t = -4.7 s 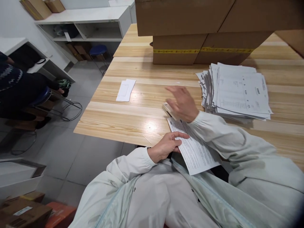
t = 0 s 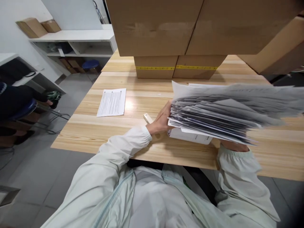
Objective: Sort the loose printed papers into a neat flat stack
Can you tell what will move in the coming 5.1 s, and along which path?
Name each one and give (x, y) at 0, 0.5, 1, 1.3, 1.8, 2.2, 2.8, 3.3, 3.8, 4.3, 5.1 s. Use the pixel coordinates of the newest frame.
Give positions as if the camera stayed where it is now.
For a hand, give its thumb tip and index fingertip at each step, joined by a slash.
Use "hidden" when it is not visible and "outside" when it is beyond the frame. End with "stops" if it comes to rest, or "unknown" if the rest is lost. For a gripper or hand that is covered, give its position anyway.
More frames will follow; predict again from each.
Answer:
thick stack of printed papers: (223, 111) (141, 65) (108, 105) (110, 105) (104, 102) stops
cream stapler: (150, 120) (150, 120) (150, 120) (150, 120) (154, 109) (156, 123) stops
printed paper set with torn corner: hidden hidden hidden hidden hidden hidden (104, 98) (137, 125) (141, 130) (145, 130) (147, 134)

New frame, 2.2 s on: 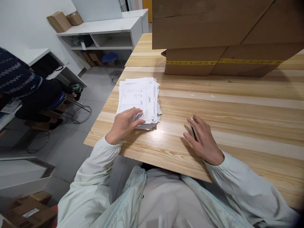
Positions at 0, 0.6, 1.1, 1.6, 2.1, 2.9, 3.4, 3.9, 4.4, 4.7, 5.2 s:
printed paper set with torn corner: hidden (137, 98) (182, 136) (183, 141) (187, 142) (191, 147) (193, 147) (185, 142) (211, 141) (253, 136) (266, 147)
left hand: (145, 121)/(143, 112) (140, 113)/(142, 114) (187, 176)/(201, 179) (177, 138)/(170, 123) (180, 139)/(173, 126) (169, 134)/(182, 134) (183, 149)/(168, 145) (177, 146)/(179, 151) (199, 193)/(217, 152) (159, 137)/(153, 119) (175, 145)/(138, 114)
right hand: (185, 134)/(187, 120) (197, 128)/(197, 120) (191, 135)/(181, 128) (202, 144)/(203, 128) (206, 142)/(215, 129) (209, 138)/(211, 129) (214, 140)/(233, 126) (205, 147)/(226, 134) (191, 166)/(201, 143) (251, 146)/(244, 145) (220, 158)/(221, 166)

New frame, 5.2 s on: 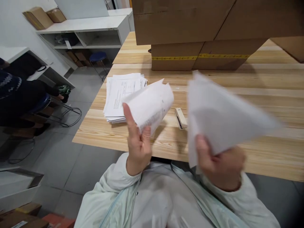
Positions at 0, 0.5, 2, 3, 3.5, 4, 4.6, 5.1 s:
printed paper set with torn corner: (221, 117) (163, 115) (177, 128) (208, 153) (209, 156) (207, 156) (206, 161) (236, 174)
left hand: (153, 126)/(119, 102) (180, 150)/(130, 114) (156, 125)/(153, 126) (196, 157)/(199, 148) (196, 159)/(200, 152) (191, 152)/(194, 143) (191, 151)/(193, 142) (213, 161)/(223, 158)
right hand: (195, 136)/(196, 143) (154, 140)/(156, 123) (175, 135)/(175, 130) unknown

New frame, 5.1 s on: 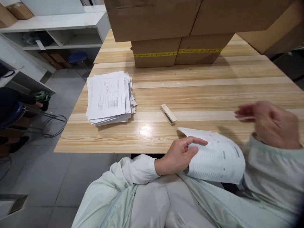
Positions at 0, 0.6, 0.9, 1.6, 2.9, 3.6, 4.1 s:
cream stapler: (169, 114) (165, 108) (166, 109) (166, 112) stops
printed paper set with torn corner: (214, 156) (214, 107) (214, 96) (209, 98) stops
set of printed forms: (108, 95) (108, 95) (108, 95) (108, 95) (109, 99) (108, 97) (139, 96)
left hand: (197, 148)/(206, 144) (181, 118)/(185, 109) (175, 120)/(177, 122) (169, 121)/(171, 109) (105, 109)/(102, 98) (111, 110)/(114, 114) (100, 124)/(87, 108)

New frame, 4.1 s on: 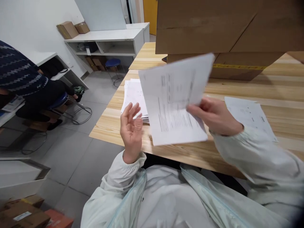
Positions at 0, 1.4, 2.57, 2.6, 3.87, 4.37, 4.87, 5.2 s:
set of printed forms: (176, 101) (185, 138) (190, 143) (189, 143) (196, 132) (221, 169) (219, 160) (220, 158)
left hand: (144, 119)/(136, 104) (172, 128)/(160, 117) (177, 130)/(179, 129) (177, 130)/(179, 128) (172, 133)/(169, 122) (209, 167)/(214, 170) (206, 153)/(196, 139) (208, 160)/(204, 146)
right hand: (184, 108)/(184, 112) (201, 137)/(210, 121) unknown

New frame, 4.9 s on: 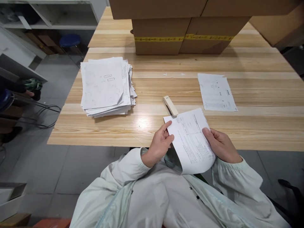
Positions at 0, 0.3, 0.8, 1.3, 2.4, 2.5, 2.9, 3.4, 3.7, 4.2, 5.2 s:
set of printed forms: (191, 139) (192, 138) (193, 140) (192, 145) hidden hidden (217, 90) (219, 87) (216, 88) (214, 91) (216, 92)
left hand: (179, 136)/(172, 122) (182, 142)/(179, 127) (183, 143)/(179, 127) (182, 142)/(179, 127) (173, 131)/(169, 113) (162, 130)/(157, 116) (158, 130)/(154, 119) (157, 130)/(155, 121) (157, 131)/(156, 121) (158, 130)/(157, 122) (212, 70)/(204, 73)

